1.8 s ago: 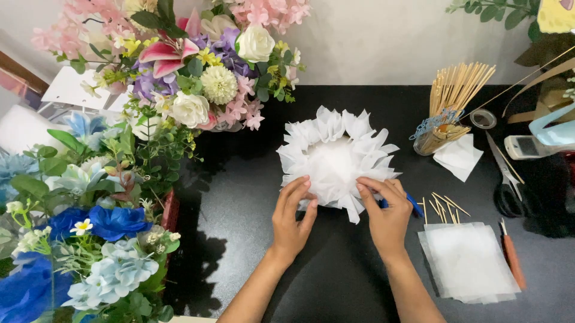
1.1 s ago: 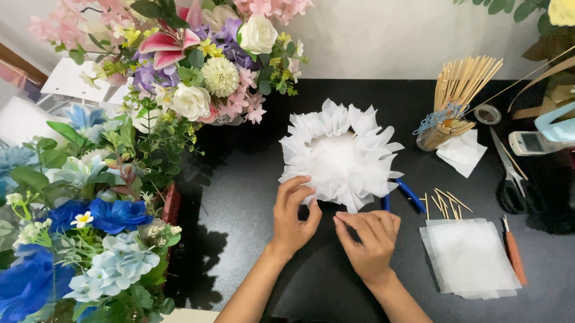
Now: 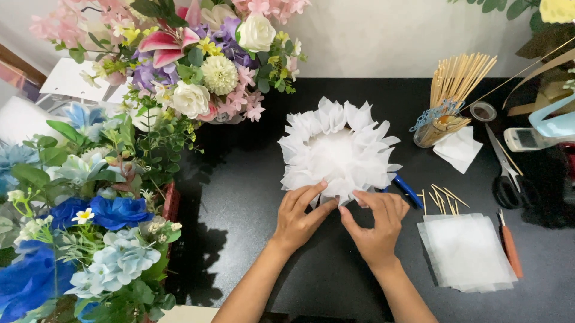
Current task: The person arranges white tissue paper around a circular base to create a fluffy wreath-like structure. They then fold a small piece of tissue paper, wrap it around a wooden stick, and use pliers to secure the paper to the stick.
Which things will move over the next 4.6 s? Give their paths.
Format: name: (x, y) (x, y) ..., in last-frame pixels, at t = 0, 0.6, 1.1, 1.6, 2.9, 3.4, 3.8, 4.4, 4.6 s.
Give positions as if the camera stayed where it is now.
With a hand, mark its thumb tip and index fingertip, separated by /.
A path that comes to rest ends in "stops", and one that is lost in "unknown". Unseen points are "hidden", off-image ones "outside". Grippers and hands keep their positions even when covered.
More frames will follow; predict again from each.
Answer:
left hand: (334, 202)/(336, 201) (324, 199)/(326, 196) (317, 191)/(308, 185) (306, 183)/(283, 164) (309, 183)/(263, 153) (310, 186)/(263, 154) (307, 185)/(263, 153) (316, 187)/(271, 154) (317, 186)/(269, 154)
right hand: (345, 205)/(352, 193) (371, 201)/(365, 198) (340, 173)/(336, 172) (326, 166)/(324, 170) (314, 176)/(296, 172) (325, 171)/(304, 177) (322, 173)/(306, 178) (316, 174)/(309, 176) (319, 172)/(314, 175)

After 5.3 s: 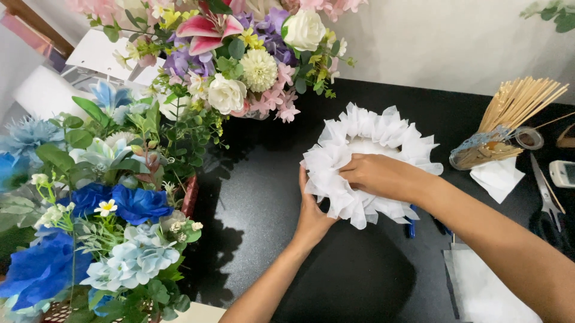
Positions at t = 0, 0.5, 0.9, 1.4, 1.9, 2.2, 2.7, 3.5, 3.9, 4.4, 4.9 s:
left hand: (353, 209)/(300, 162) (354, 211)/(299, 161) (348, 216)/(328, 188) (326, 206)/(323, 205) (338, 225)/(331, 218) (353, 224)/(344, 210) (344, 204)/(340, 209) (360, 221)/(353, 220) (357, 220)/(367, 207) (356, 214)/(360, 211) (350, 216)/(344, 200)
right hand: (346, 185)/(346, 188) (348, 188)/(350, 189) (357, 185)/(357, 190) (355, 209)/(352, 194) (377, 213)/(379, 206) (388, 217)/(386, 208) (386, 205)/(392, 207) (396, 214)/(396, 219) (412, 225)/(421, 217) (394, 220)/(399, 220) (429, 214)/(430, 208)

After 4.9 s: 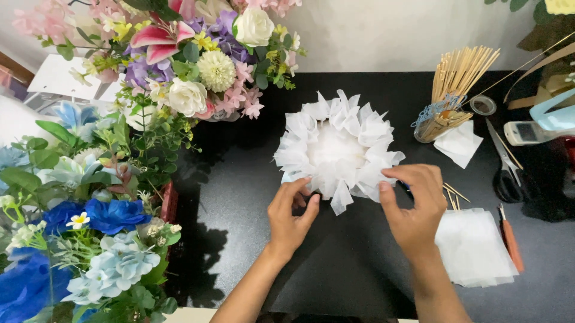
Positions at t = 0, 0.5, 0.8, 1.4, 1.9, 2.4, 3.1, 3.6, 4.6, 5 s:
left hand: (317, 194)/(310, 179) (307, 181)/(305, 178) (306, 182)/(305, 185) (308, 181)/(305, 182) (336, 210)/(325, 199) (320, 197)/(321, 206) (327, 202)/(331, 195) (325, 193)/(325, 182) (316, 188)/(313, 191) (335, 200)/(324, 186)
right hand: (382, 178)/(384, 173) (368, 185)/(359, 181) (347, 217)/(343, 211) (340, 196)/(337, 195) (335, 202)/(335, 195) (347, 195)/(354, 189) (356, 202)/(356, 198) (330, 201)/(346, 192) (351, 191)/(361, 191) (352, 188)/(360, 189)

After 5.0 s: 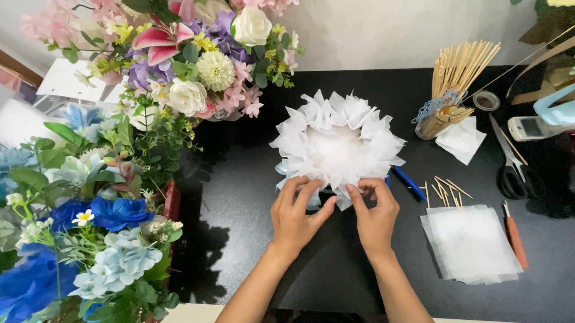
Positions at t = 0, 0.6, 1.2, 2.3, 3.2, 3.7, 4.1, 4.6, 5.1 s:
left hand: (333, 196)/(321, 182) (326, 178)/(329, 172) (307, 168)/(315, 166) (314, 193)/(306, 174) (322, 199)/(322, 191) (327, 200)/(326, 190) (310, 200)/(315, 195) (330, 188)/(311, 170) (312, 185)/(314, 180)
right hand: (350, 184)/(358, 185) (356, 189)/(352, 193) (354, 179)/(356, 173) (324, 195)/(337, 186) (364, 187)/(363, 186) (360, 181)/(355, 173) (335, 179)/(331, 177) (333, 182)/(330, 184) (340, 182)/(336, 181)

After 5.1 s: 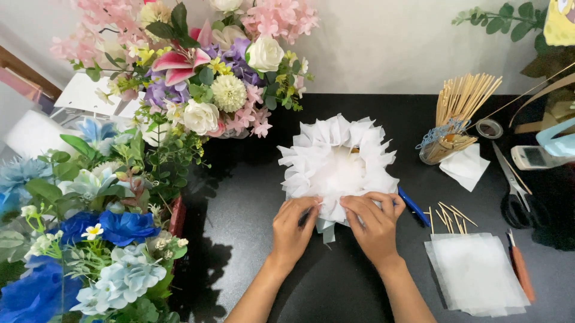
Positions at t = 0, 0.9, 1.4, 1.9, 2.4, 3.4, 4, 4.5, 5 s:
left hand: (318, 207)/(320, 202) (318, 212)/(315, 199) (291, 210)/(295, 202) (302, 207)/(291, 201) (298, 205)/(288, 203) (337, 174)/(347, 163) (339, 194)/(313, 150) (347, 203)/(311, 152) (339, 192)/(320, 143)
right hand: (345, 205)/(341, 204) (342, 211)/(342, 212) (358, 221)/(347, 212) (324, 211)/(315, 202) (341, 175)/(333, 170) (359, 159)/(350, 144) (335, 175)/(347, 150) (326, 161)/(312, 151) (336, 153)/(327, 126)

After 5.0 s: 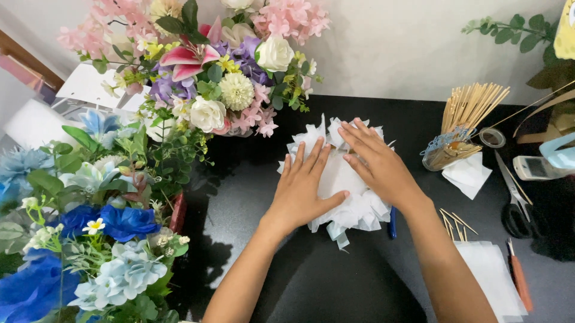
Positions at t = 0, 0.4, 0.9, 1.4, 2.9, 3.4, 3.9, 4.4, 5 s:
left hand: (346, 197)/(328, 147) (343, 207)/(321, 152) (333, 223)/(336, 177) (286, 185)/(291, 174) (320, 224)/(318, 225) (332, 219)/(338, 211) (324, 238)/(320, 226) (346, 246)/(349, 229) (327, 234)/(334, 214)
right hand: (344, 157)/(336, 129) (343, 201)/(348, 164) (355, 200)/(347, 180) (367, 197)/(363, 194) (353, 207)/(348, 201) (355, 224)/(355, 194) (373, 230)/(378, 209) (356, 237)/(359, 217) (353, 232)/(352, 209)

